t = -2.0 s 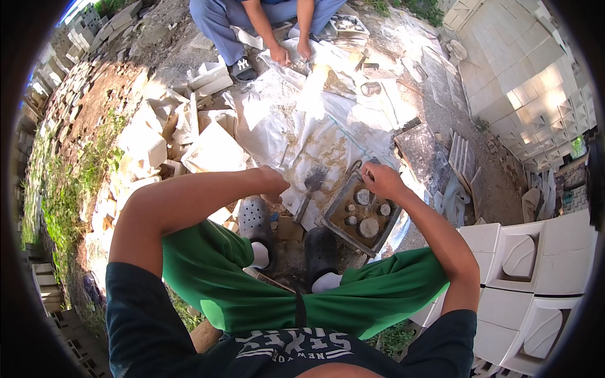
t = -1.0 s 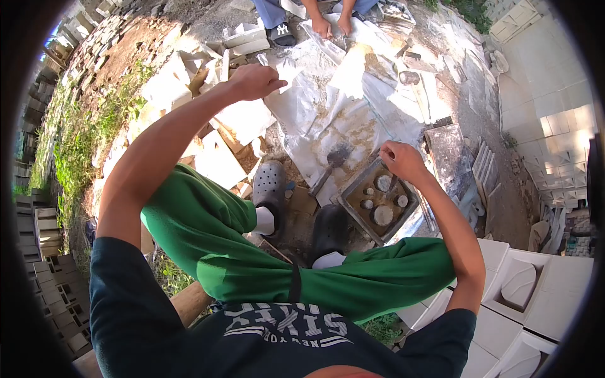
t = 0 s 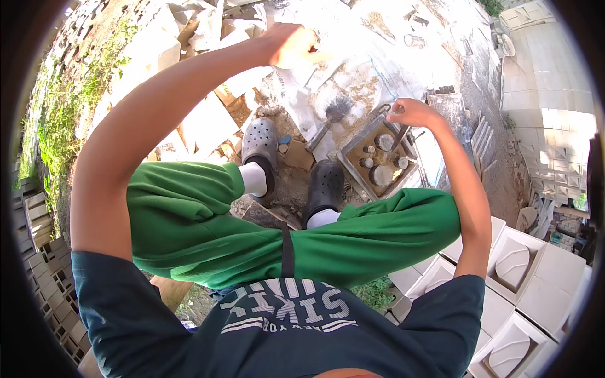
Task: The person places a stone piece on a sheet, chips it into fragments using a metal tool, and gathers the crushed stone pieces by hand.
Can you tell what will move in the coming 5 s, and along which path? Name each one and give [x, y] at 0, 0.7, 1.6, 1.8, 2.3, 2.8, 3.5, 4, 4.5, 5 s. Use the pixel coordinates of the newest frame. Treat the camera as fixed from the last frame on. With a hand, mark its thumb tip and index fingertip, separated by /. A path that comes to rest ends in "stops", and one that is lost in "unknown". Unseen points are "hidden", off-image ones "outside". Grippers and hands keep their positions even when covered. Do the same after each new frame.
long metal chisel tool: [419, 164] [419, 164] [429, 112] [432, 108] [431, 68] [356, 103] [315, 105] [298, 130] [302, 145] [299, 148]
wide putty knife: [332, 118] [332, 118] [332, 118] [332, 118] [332, 116] [316, 82] [274, 59] [282, 103] [272, 138] [269, 147]
left hand: [324, 53]/[301, 58] [394, 140]/[388, 122] [408, 146]/[411, 124] [386, 142]/[389, 120] [324, 135]/[324, 125] [308, 94]/[303, 92] [266, 79]/[258, 66] [283, 128]/[273, 114] [275, 163]/[267, 157] [267, 111]/[261, 114]
right hand: [391, 121]/[398, 113] [429, 141]/[427, 136] [409, 143]/[416, 133] [414, 130]/[419, 122] [426, 54]/[433, 45] [331, 64]/[336, 45] [299, 57]/[309, 52] [306, 108]/[310, 114] [301, 133]/[312, 137] [303, 139]/[319, 145]

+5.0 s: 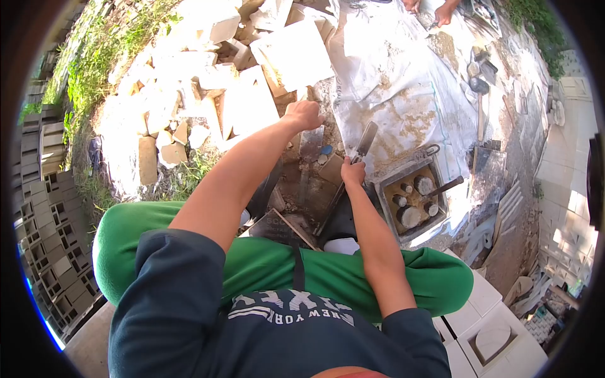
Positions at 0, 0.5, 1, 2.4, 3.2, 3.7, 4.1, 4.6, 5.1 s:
long metal chisel tool: [346, 180] [344, 180] [330, 140] [354, 152] [405, 134] [478, 126] [452, 124] [438, 119] [424, 118]
flat beige stone piece: hidden hidden [262, 56] [373, 111] [372, 117] [369, 117] stops
left hand: [319, 119]/[311, 119] [235, 81]/[235, 60] [278, 70]/[272, 50] [368, 114]/[362, 101] [361, 131]/[361, 110] [357, 133]/[357, 101] [353, 135]/[357, 107] stops
right hand: [346, 156]/[359, 166] [344, 160]/[359, 165] [323, 110]/[331, 118] [337, 162]/[340, 159] [398, 111]/[400, 125] [488, 100]/[480, 124] [461, 103]/[456, 119] [443, 98]/[441, 109] [428, 97]/[426, 108]

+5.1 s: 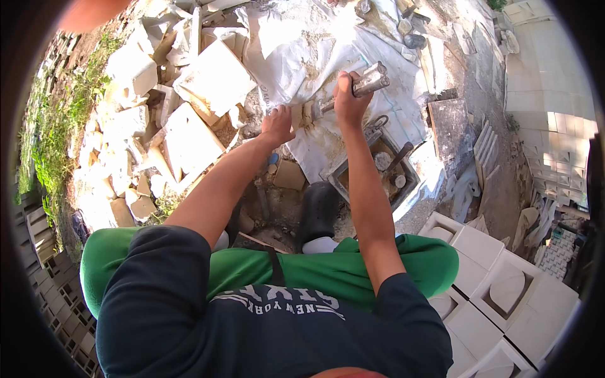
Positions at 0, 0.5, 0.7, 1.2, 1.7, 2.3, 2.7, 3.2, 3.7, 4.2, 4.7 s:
long metal chisel tool: [345, 97] [346, 94] [364, 86] [362, 81] [358, 87] [360, 90] [350, 93] [352, 92] [350, 94] [340, 88] [337, 89]
left hand: [292, 134]/[286, 112] [293, 134]/[286, 108] [290, 140]/[286, 111] [286, 142]/[285, 106] [284, 144]/[285, 107] [284, 147]/[284, 107] [284, 146]/[285, 111] [286, 144]/[286, 107] stops
right hand: [342, 75]/[343, 87] [346, 71]/[348, 80] [362, 62]/[365, 77] [361, 57]/[365, 72] [359, 65]/[361, 76] [364, 70]/[367, 83] [349, 74]/[355, 86] [351, 72]/[354, 76] [349, 77]/[353, 85] [334, 71]/[342, 76] [332, 69]/[340, 82]

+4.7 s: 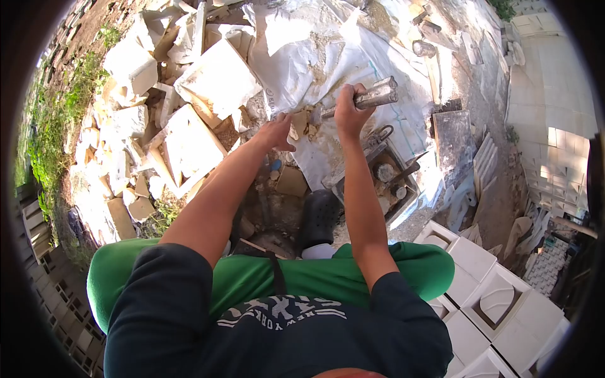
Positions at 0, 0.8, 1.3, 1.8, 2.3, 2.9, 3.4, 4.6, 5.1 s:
long metal chisel tool: [350, 105] [385, 102] [369, 98] [378, 106] [377, 108] [391, 101] [388, 106] [381, 99] [380, 96]
right hand: [346, 84]/[354, 99] [373, 77]/[379, 100] [358, 76]/[366, 97] [369, 84]/[375, 103] [374, 85]/[378, 96] [384, 74]/[392, 98] [386, 82]/[390, 97] [374, 76]/[379, 94] [367, 74]/[373, 95]

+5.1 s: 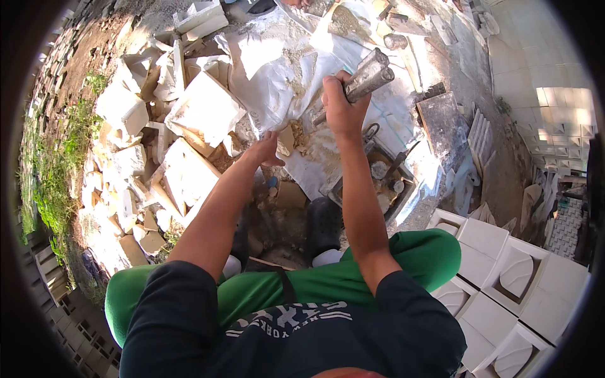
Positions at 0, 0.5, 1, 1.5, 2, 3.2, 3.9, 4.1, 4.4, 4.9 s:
long metal chisel tool: [344, 95] [368, 99] [353, 108] [334, 124] [343, 131] [336, 125] [322, 124] [346, 122] [322, 121] [331, 122]
flat beige stone piece: [285, 140] [286, 141] [293, 140] [297, 151] [299, 166] [279, 141] stops
left hand: [281, 165]/[276, 132] [285, 163]/[276, 132] [290, 156]/[280, 134] [284, 158]/[275, 129] [271, 77]/[274, 49] [282, 157]/[272, 137] stops
right hand: [327, 79]/[337, 97] [350, 79]/[352, 97] [343, 90]/[349, 103] [326, 112]/[329, 125] [346, 108]/[341, 114] [327, 109]/[333, 125] [316, 110]/[322, 123] [338, 106]/[343, 122] [314, 111]/[320, 122] [327, 107]/[332, 120]

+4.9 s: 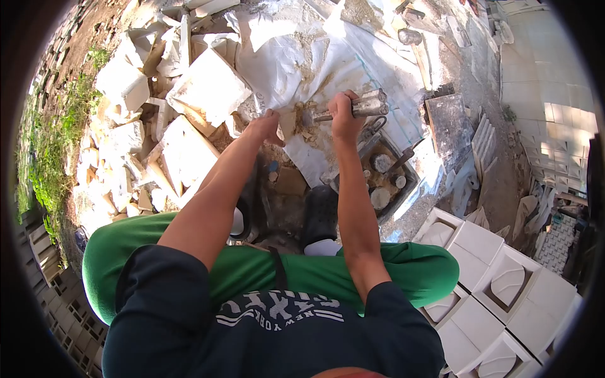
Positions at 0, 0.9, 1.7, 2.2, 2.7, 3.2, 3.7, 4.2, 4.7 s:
long metal chisel tool: [342, 111] [340, 112] [377, 131] [365, 125] [368, 128] [365, 127] [367, 120] [371, 118] [372, 114]
right hand: [340, 94]/[344, 109] [335, 98]/[338, 113] [374, 109]/[375, 122] [365, 105]/[367, 120] [368, 110]/[373, 126] [365, 108]/[369, 126] [362, 101]/[367, 115] [368, 97]/[371, 113] [371, 93]/[372, 108]

